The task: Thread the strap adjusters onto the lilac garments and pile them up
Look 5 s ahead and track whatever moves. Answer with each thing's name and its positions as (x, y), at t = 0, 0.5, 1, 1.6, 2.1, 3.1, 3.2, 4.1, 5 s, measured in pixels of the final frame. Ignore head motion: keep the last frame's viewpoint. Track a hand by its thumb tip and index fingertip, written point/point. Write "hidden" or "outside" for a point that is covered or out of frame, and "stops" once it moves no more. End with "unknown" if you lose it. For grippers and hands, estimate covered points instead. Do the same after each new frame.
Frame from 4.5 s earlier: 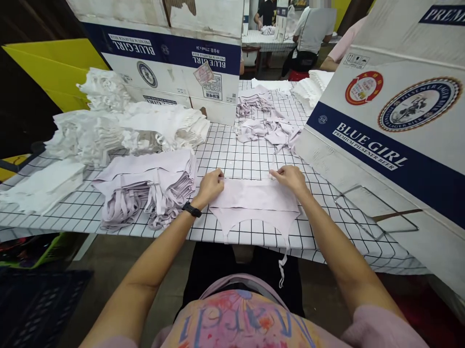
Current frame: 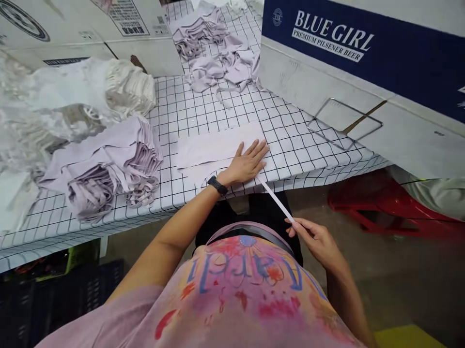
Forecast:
lilac strappy garment: (218, 152) (219, 153) (219, 152) (218, 152) (218, 153) (209, 154) (209, 154) (213, 163) (219, 149)
left hand: (266, 161)/(271, 145) (269, 162)/(272, 144) (268, 162)/(272, 145) (266, 162)/(272, 146) (268, 164)/(272, 146) (266, 164)/(270, 146) (265, 164)/(269, 146) (265, 160)/(273, 144) (256, 170)/(256, 175)
right hand: (295, 221)/(287, 223) (329, 239)/(315, 240) (265, 188)/(265, 185) (259, 182)/(257, 192) (261, 196)/(261, 204) (298, 238)/(294, 230) (299, 240)/(297, 233) (288, 234)/(272, 217) (256, 175)/(257, 176)

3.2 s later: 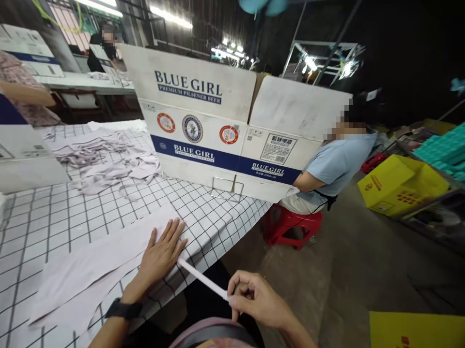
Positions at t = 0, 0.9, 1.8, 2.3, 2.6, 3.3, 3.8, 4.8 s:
lilac strappy garment: (105, 266) (108, 275) (123, 252) (127, 248) (126, 247) (128, 250) stops
left hand: (185, 241)/(186, 222) (182, 238)/(186, 221) (171, 254)/(173, 259) (158, 248)/(157, 240) (155, 242)/(157, 244) (152, 241)/(156, 246) (154, 240)/(156, 247) (158, 239)/(157, 246)
right hand: (228, 305)/(227, 298) (203, 306)/(192, 298) (173, 259)/(176, 259) (164, 242)/(169, 244) (159, 239)/(164, 242) (170, 234)/(176, 236) (148, 243)/(158, 247) (149, 244)/(161, 246)

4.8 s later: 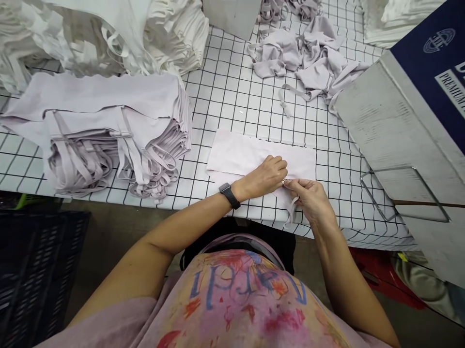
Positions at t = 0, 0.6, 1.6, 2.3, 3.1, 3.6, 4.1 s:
lilac strappy garment: (262, 164) (262, 164) (262, 163) (260, 166) (267, 175) (269, 187) (275, 198)
left hand: (284, 177)/(279, 181) (283, 176)/(279, 180) (283, 175)/(279, 181) (283, 176)/(277, 182) (233, 192)/(238, 183) (235, 196)/(237, 185) (241, 209)/(250, 205)
right hand: (283, 180)/(286, 188) (283, 182)/(295, 192) (288, 180)/(295, 189) (290, 196)/(290, 191) (221, 221)/(218, 216) (265, 284)/(255, 266) (293, 282)/(272, 254)

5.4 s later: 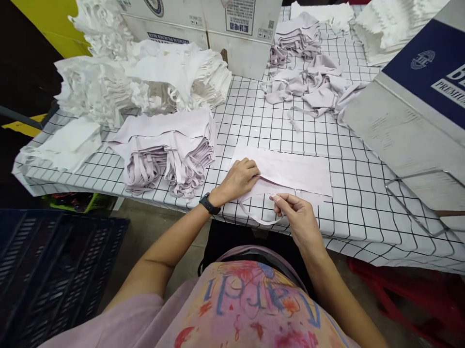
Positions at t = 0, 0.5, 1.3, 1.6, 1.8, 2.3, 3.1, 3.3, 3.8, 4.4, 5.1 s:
left hand: (259, 176)/(259, 178) (263, 177)/(258, 178) (261, 175)/(258, 181) (262, 177)/(257, 181) (260, 177)/(256, 183) stops
right hand: (273, 196)/(271, 201) (260, 178)/(266, 189) (266, 177)/(270, 185) (262, 181)/(270, 190) (261, 180)/(271, 189) (260, 180)/(271, 188) (261, 180)/(272, 188) (264, 180)/(275, 188) (258, 179)/(269, 188) (261, 179)/(271, 187) (261, 179)/(263, 188)

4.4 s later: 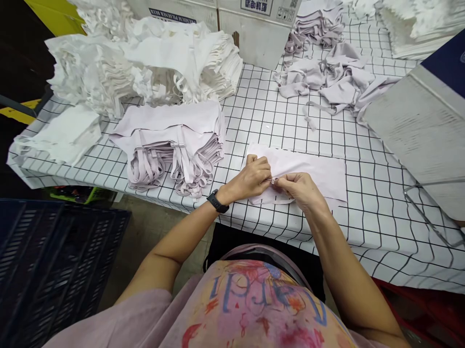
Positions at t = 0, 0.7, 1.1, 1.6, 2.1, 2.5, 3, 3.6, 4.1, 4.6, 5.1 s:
lilac strappy garment: (297, 175) (297, 179) (297, 175) (281, 175) (288, 180) (293, 179) (293, 179) (312, 175) (425, 96) (261, 216) (150, 141)
left hand: (271, 177)/(264, 185) (269, 178)/(266, 187) (254, 177)/(267, 174) (232, 170)/(244, 162) (242, 163)/(244, 161) (251, 151)/(252, 143) (250, 146)/(251, 144) (244, 139)/(248, 135) (224, 19)/(241, 7) outside/(11, 164) (61, 122)/(69, 103)
right hand: (274, 181)/(285, 190) (275, 181)/(276, 190) (281, 188)/(274, 196) (325, 184)/(331, 168) (338, 182)/(336, 171) (340, 165)/(343, 164) (345, 167)/(345, 164) (376, 161)/(378, 148) outside unknown

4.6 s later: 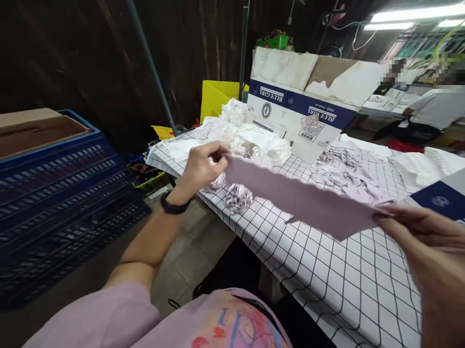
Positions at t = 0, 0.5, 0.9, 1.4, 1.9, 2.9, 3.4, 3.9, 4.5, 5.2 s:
lilac strappy garment: (298, 198) (236, 168) (242, 165) stops
lilac strappy garment: hidden hidden hidden hidden hidden (352, 206) (375, 222) (343, 246) (332, 254) (330, 256)
left hand: (226, 157)/(232, 156) (207, 146)/(213, 142) (218, 152)/(223, 150) (222, 153)/(225, 152) (235, 151)/(235, 152) (341, 209)/(343, 210) (347, 215)/(332, 206) (302, 203)/(298, 202) (325, 235)/(330, 232) (316, 232)/(318, 238)

